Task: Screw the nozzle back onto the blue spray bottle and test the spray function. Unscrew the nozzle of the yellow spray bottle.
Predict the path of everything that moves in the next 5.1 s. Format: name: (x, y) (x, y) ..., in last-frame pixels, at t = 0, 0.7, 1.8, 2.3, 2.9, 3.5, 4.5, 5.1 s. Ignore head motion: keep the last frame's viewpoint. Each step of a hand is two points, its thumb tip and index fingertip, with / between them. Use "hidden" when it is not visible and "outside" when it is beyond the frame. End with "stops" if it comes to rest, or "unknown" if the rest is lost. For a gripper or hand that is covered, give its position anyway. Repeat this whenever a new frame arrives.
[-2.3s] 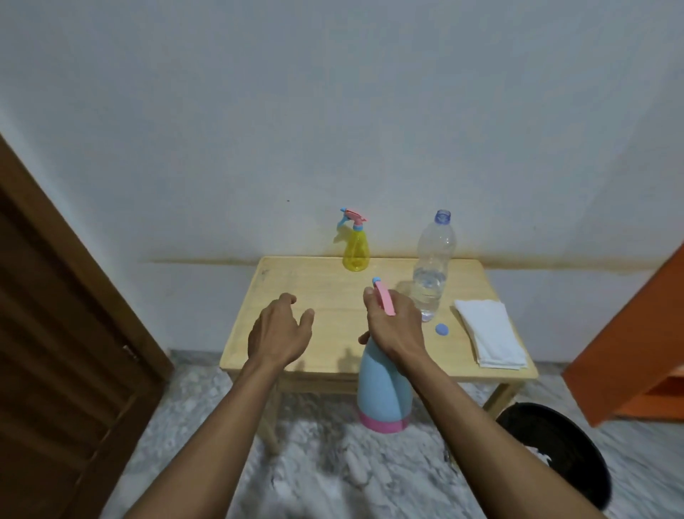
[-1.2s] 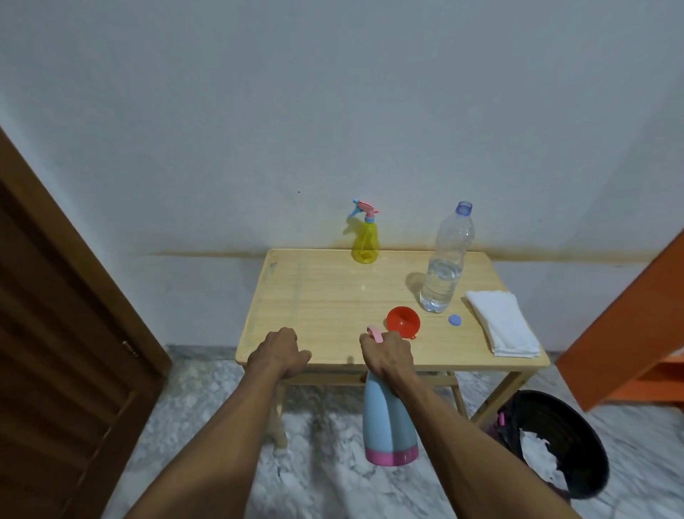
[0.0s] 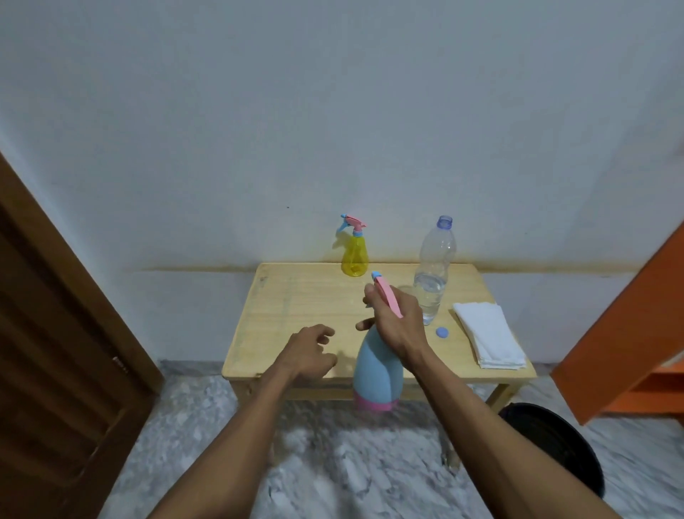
blue spray bottle: (378, 366) (374, 306) (306, 248) (308, 247) (311, 256) stops
yellow spray bottle: (355, 257) (355, 257) (355, 257) (355, 257) (355, 257) (353, 257) (335, 262) (330, 260)
pink and blue spray nozzle: (354, 223) (354, 223) (354, 223) (354, 223) (354, 223) (355, 223) (330, 194) (318, 184)
left hand: (332, 358)/(331, 332) (390, 335)/(367, 293) (317, 259)/(307, 247) (313, 258)/(307, 249) (316, 266)/(303, 257) (355, 261)/(349, 246) (331, 239)/(327, 232) (320, 227)/(314, 222)
right hand: (369, 286)/(371, 307) (368, 269)/(380, 259) (307, 237)/(311, 229) (310, 232)/(312, 226) (319, 241)/(321, 231) (352, 232)/(363, 227) (329, 216)/(338, 219) (321, 205)/(329, 205)

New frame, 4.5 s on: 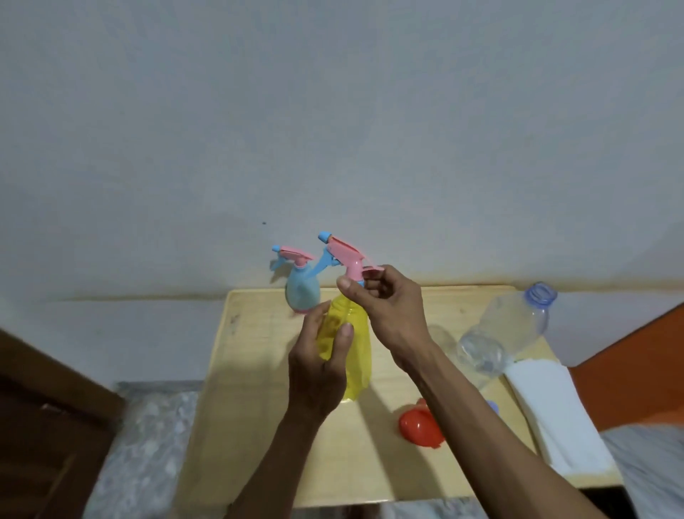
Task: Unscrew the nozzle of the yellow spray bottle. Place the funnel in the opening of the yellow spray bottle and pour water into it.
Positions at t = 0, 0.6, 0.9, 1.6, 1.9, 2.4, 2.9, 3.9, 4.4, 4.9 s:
yellow spray bottle: (348, 348) (347, 371) (360, 369) (364, 373) (361, 374) (345, 385) (323, 401) (336, 396) (336, 389) (337, 386)
pink and blue spray nozzle: (345, 254) (330, 266) (365, 267) (371, 270) (366, 268) (429, 220) (433, 276) (365, 345) (374, 354) (374, 354)
left hand: (344, 326)/(337, 308) (333, 347)/(316, 314) (349, 345)/(332, 309) (357, 346)/(336, 309) (357, 355)/(337, 316) (369, 394)/(338, 358) (346, 400)/(316, 378) (360, 396)/(332, 372) stops
right hand: (340, 282)/(354, 281) (332, 295)/(345, 284) (353, 291)/(362, 282) (366, 285)/(368, 281) (362, 290)/(368, 277) (417, 248)/(416, 244) (422, 291)/(413, 302) (368, 352)/(373, 361) (416, 388)/(416, 369) (430, 408)/(428, 410)

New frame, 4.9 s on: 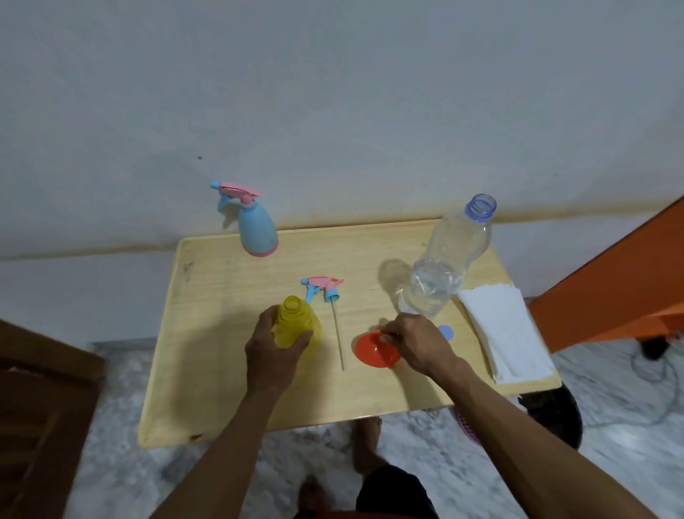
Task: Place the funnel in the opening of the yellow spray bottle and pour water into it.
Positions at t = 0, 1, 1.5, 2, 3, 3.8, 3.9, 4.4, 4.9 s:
red funnel: (376, 349) (294, 276) (291, 292) stops
clear plastic water bottle: (447, 258) (447, 258) (447, 258) (447, 258) (430, 250) (391, 273) (393, 273) (406, 275) (409, 274)
left hand: (310, 333)/(284, 309) (310, 334)/(282, 308) (309, 335)/(279, 311) (291, 357)/(264, 314) (325, 312)/(266, 272) (321, 308)/(269, 272) stops
right hand: (384, 335)/(384, 337) (318, 267)/(324, 281) (312, 279)/(321, 292) (338, 275)/(342, 292) (400, 249)/(458, 207) (382, 292)/(341, 228) (388, 293)/(344, 237) (393, 297)/(343, 246) (395, 298)/(341, 250)

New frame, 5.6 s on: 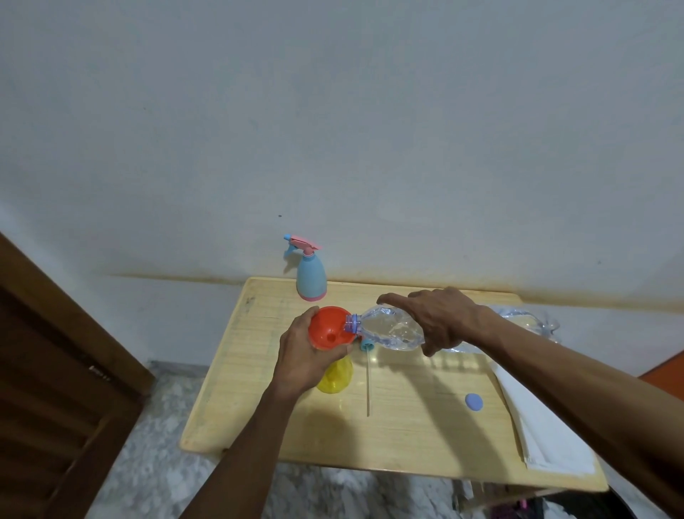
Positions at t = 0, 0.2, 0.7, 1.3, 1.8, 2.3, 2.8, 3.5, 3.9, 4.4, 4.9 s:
red funnel: (332, 327) (333, 327) (333, 328) (332, 327) (332, 328) (331, 327) (331, 327) (330, 327) (336, 306) (403, 359) (406, 378)
clear plastic water bottle: (440, 329) (442, 327) (442, 327) (441, 329) (427, 335) (462, 327) (467, 332) (464, 332) (463, 331) (468, 331) (471, 326)
left hand: (353, 346)/(320, 305) (353, 346)/(321, 306) (353, 345)/(320, 305) (352, 346)/(319, 305) (354, 346)/(318, 306) (353, 347)/(317, 307) (355, 347)/(315, 311) (352, 345)/(313, 310) (352, 321)/(317, 291) (420, 378)/(397, 354) (416, 384)/(403, 358)
right hand: (426, 347)/(381, 298) (426, 347)/(381, 298) (425, 346)/(381, 295) (426, 349)/(383, 299) (403, 345)/(396, 275) (438, 327)/(484, 282) (439, 333)/(493, 291) (437, 335)/(491, 298) (437, 333)/(491, 298) (442, 336)/(493, 297) (443, 340)/(486, 299)

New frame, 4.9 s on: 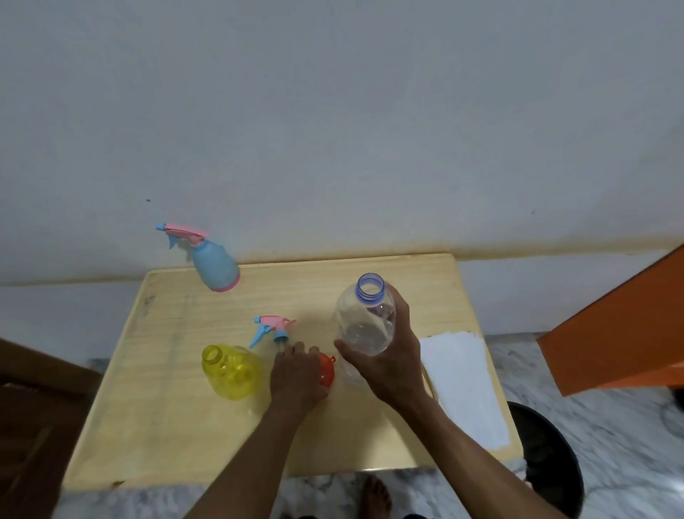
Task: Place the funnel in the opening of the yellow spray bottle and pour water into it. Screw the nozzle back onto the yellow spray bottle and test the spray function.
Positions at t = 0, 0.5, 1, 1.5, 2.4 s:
yellow spray bottle: (233, 371) (233, 371) (233, 371) (233, 371) (206, 360)
pink and blue spray nozzle: (274, 324) (274, 324) (274, 324) (267, 325) (269, 281)
red funnel: (323, 369) (318, 369) (308, 375) stops
left hand: (327, 379)/(316, 350) (332, 388)/(306, 341) (236, 433)/(214, 421) (224, 400)/(196, 351) (209, 368)/(184, 335)
right hand: (333, 343)/(383, 287) (330, 353)/(383, 292) (297, 407)/(316, 402) (268, 332)/(286, 332) (262, 292)/(270, 300)

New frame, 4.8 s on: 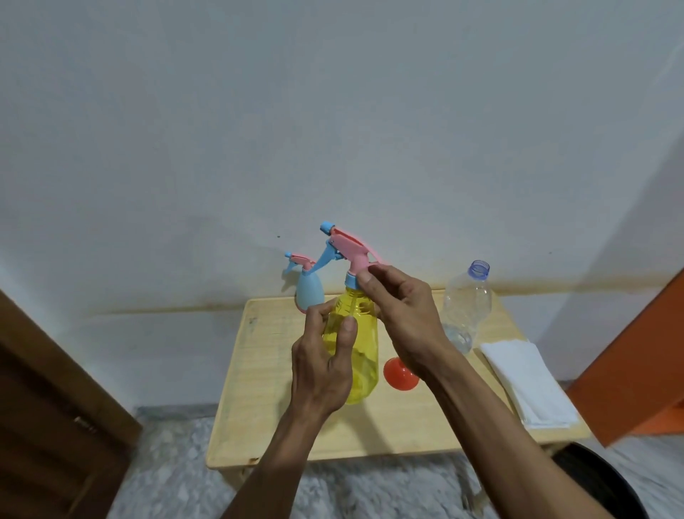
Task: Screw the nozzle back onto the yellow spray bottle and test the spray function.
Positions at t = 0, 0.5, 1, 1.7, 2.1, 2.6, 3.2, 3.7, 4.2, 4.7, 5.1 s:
yellow spray bottle: (355, 348) (362, 342) (360, 342) (353, 345) (351, 349) (350, 354) (373, 418) outside outside outside outside
pink and blue spray nozzle: (349, 246) (365, 238) (368, 242) (343, 245) (348, 250) (349, 256) (378, 303) (461, 377) (405, 430) (386, 427) (389, 427)
left hand: (347, 318)/(342, 306) (344, 307)/(343, 299) (338, 305)/(343, 300) (334, 310)/(337, 304) (337, 316)/(335, 307) (338, 323)/(334, 312) (355, 376)/(356, 363) (379, 448)/(368, 427) (308, 471)/(285, 451) (300, 462)/(279, 444) (298, 460)/(277, 442)
right hand: (357, 274)/(351, 269) (362, 272)/(349, 268) (356, 272)/(347, 269) (353, 272)/(344, 263) (346, 277)/(347, 267) (345, 283)/(349, 277) (356, 294)/(346, 294) (430, 366)/(424, 371) (392, 437)/(390, 448) (375, 435)/(375, 442) (382, 439)/(383, 442)

